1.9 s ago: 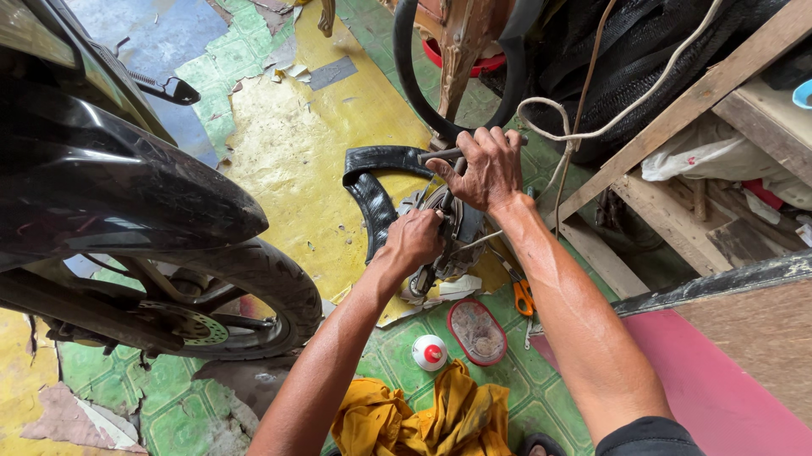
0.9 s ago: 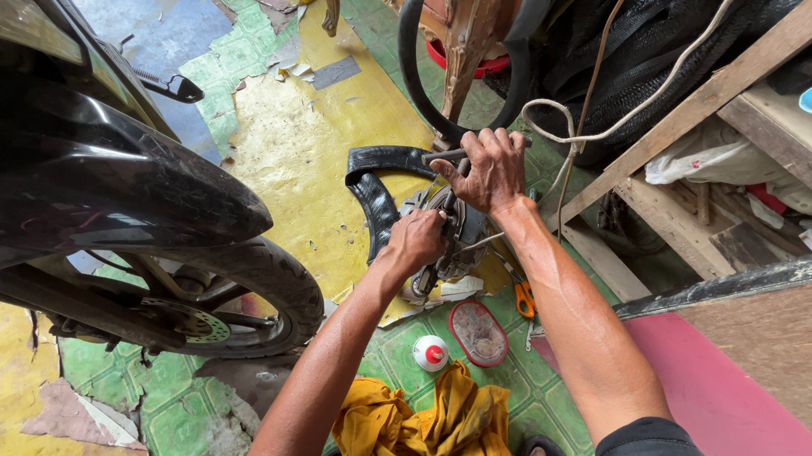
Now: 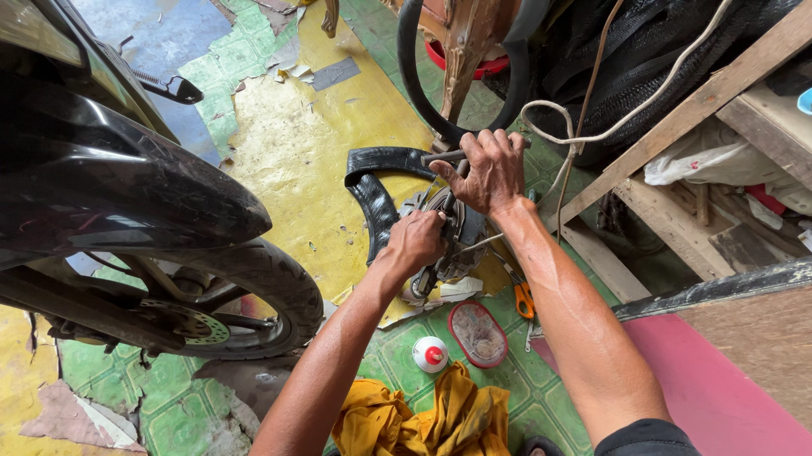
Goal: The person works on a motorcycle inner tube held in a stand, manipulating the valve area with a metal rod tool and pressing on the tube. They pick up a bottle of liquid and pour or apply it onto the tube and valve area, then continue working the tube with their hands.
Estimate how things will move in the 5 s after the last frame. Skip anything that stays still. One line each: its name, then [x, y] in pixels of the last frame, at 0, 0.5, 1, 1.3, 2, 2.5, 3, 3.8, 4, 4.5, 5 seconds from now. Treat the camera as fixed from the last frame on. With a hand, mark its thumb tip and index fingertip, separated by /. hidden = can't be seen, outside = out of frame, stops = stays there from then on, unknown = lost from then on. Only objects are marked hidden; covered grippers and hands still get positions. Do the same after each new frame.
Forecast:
right hand: [429, 168]/[469, 156] [429, 168]/[468, 157] [429, 169]/[469, 157] [429, 167]/[469, 156] [429, 168]/[469, 156] [428, 167]/[468, 153] [467, 251]/[468, 251] [477, 308]/[474, 295] [475, 310]/[480, 299] [469, 322]/[457, 311] [483, 327]/[461, 297]

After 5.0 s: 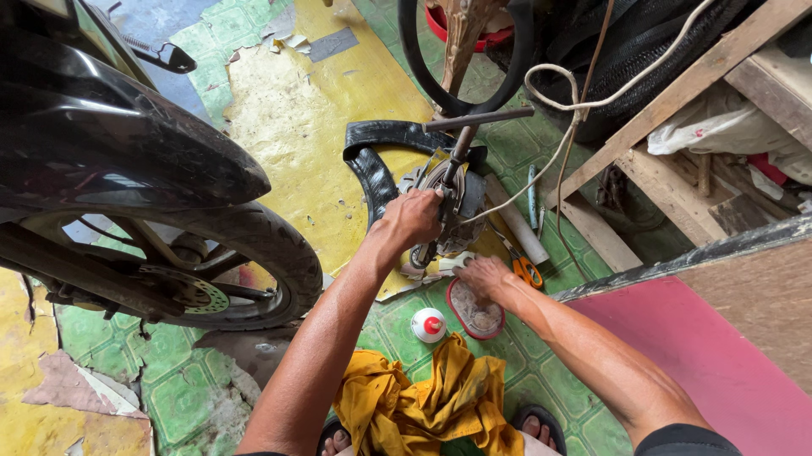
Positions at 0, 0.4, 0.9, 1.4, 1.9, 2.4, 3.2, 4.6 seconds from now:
white squeeze bottle with red cap: [429, 326] [429, 326] [429, 326] [429, 326] [429, 326] [427, 325] [428, 309] [429, 305]
left hand: [433, 221]/[435, 208] [435, 221]/[435, 209] [436, 219]/[436, 210] [437, 222]/[435, 209] [432, 222]/[432, 213] [432, 222]/[433, 210] [429, 220]/[436, 208] [399, 105]/[358, 91]
right hand: [480, 302]/[459, 273] [474, 309]/[459, 278] [474, 304]/[452, 279] [462, 339]/[431, 289] [440, 355]/[417, 301] [429, 349]/[420, 316] [444, 336]/[419, 285] [434, 337]/[412, 283]

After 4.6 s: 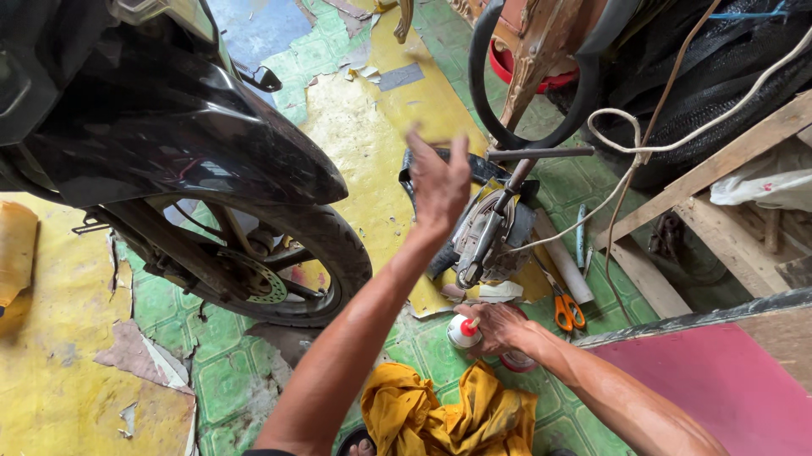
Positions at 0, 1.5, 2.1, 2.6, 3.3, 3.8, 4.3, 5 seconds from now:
white squeeze bottle with red cap: [464, 331] [469, 323] [461, 331] [461, 331] [463, 328] [467, 323] [505, 308] [515, 295]
left hand: [463, 135]/[426, 119] [469, 246]/[472, 245] [474, 244]/[480, 243] [474, 244]/[478, 243] [478, 243]/[487, 234] [478, 245]/[482, 234] [479, 244]/[484, 239] [472, 247]/[483, 227]
right hand: [466, 363]/[450, 306] [467, 344]/[458, 307] [466, 361]/[448, 296] [479, 365]/[455, 301] [458, 352]/[449, 309] [467, 343]/[457, 303] [481, 314]/[497, 283] [493, 298]/[515, 288]

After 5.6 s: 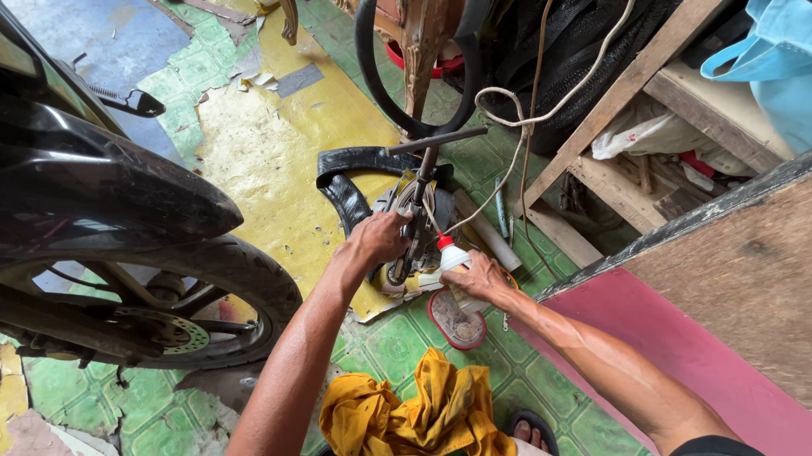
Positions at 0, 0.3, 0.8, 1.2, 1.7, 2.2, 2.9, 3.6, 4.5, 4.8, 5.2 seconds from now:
white squeeze bottle with red cap: [462, 274] [468, 271] [472, 259] [472, 254] [472, 272] [406, 333] stops
left hand: [404, 240]/[411, 213] [402, 240]/[411, 212] [398, 244]/[403, 217] [397, 246]/[402, 215] [402, 241]/[410, 212] [399, 245]/[395, 238] [399, 246]/[389, 248] [402, 236]/[391, 237] [398, 239]/[414, 218] [403, 238]/[408, 233] [384, 230]/[397, 210]
right hand: [438, 278]/[461, 264] [443, 274]/[457, 272] [445, 265]/[471, 261] [452, 265]/[471, 249] [451, 284]/[463, 271] [401, 359]/[391, 315] [446, 175]/[442, 173] [403, 154]/[426, 151] [403, 158]/[428, 145] stops

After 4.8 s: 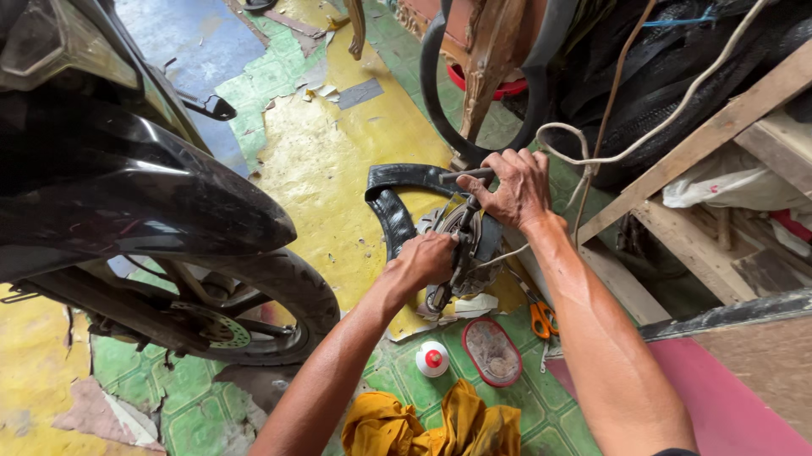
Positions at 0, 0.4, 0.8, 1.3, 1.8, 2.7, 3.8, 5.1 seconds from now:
left hand: [444, 261]/[449, 256] [425, 250]/[441, 231] [442, 233]/[407, 204] [440, 258]/[450, 238] [444, 256]/[454, 245] [448, 262]/[448, 246] [452, 263]/[449, 251] [440, 261]/[435, 261]

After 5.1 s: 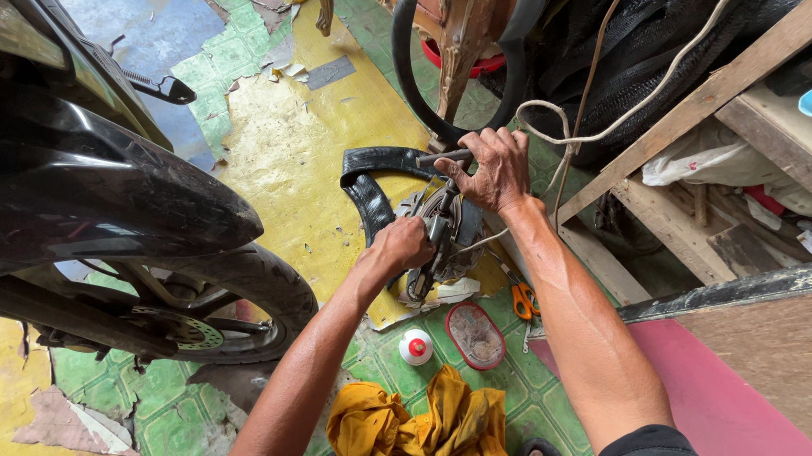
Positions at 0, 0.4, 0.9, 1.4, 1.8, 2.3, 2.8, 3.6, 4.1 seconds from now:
left hand: [421, 246]/[415, 247] [425, 244]/[420, 244] [427, 246]/[420, 246] [427, 244]/[420, 246] [424, 244]/[440, 220] [436, 242]/[440, 213] [441, 245]/[446, 216] [431, 245]/[436, 227] [432, 246]/[437, 225]

